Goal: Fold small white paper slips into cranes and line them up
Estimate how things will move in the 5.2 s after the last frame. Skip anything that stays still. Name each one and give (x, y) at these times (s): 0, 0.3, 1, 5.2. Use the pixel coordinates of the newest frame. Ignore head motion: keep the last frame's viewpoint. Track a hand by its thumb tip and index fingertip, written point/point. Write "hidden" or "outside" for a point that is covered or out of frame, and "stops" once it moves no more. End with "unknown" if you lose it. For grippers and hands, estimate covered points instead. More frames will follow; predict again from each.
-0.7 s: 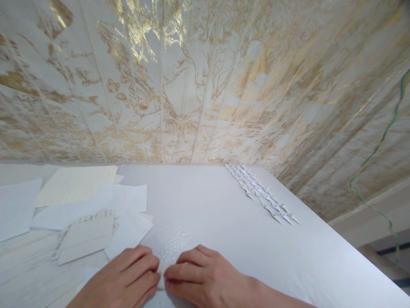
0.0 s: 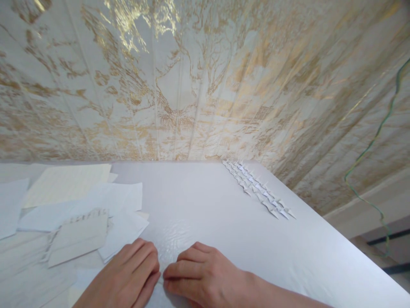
right hand: (174, 294)/(166, 291) (171, 297)/(164, 291) (165, 302)/(160, 289) (173, 287)/(170, 280)

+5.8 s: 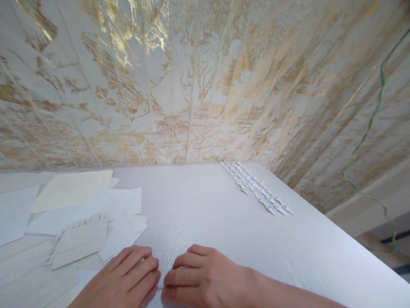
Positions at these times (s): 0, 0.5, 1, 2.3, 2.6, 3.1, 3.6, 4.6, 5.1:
small white paper slip: (160, 283) (160, 283) (159, 282) (157, 281) (156, 281) (155, 280) (160, 279) outside outside
left hand: (152, 281)/(161, 281) (157, 272)/(157, 283) (156, 276)/(150, 289) (154, 273)/(153, 282) (155, 271)/(154, 282) (144, 281)/(158, 277) (158, 281)/(158, 288) (141, 300)/outside unknown
right hand: (172, 305)/(168, 295) outside/(167, 299) (165, 306)/(168, 297) (160, 303)/(159, 294) (162, 307)/(167, 300) (170, 304)/(165, 303) (176, 290)/(163, 292) (144, 301)/outside (147, 301)/(150, 306)

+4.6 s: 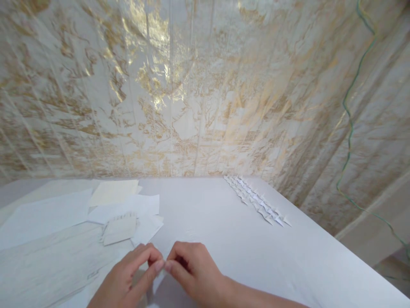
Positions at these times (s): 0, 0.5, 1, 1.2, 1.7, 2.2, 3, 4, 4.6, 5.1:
small white paper slip: (159, 278) (165, 278) (160, 284) (160, 284) (160, 275) (165, 273) (167, 273) (167, 269) (165, 268) (164, 271)
right hand: (165, 269)/(169, 278) (166, 272)/(168, 273) (166, 279)/(170, 280) (164, 278)/(167, 281) (170, 279)/(159, 271) (176, 272)/(169, 271) (173, 266)/(169, 268) (170, 263)/(171, 263) (164, 271)/(169, 259) (170, 267)/(170, 259)

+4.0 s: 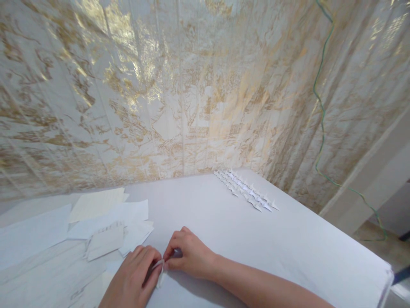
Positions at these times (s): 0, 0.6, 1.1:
right hand: (163, 266)/(164, 266) (158, 275)/(163, 262) (164, 270)/(164, 262)

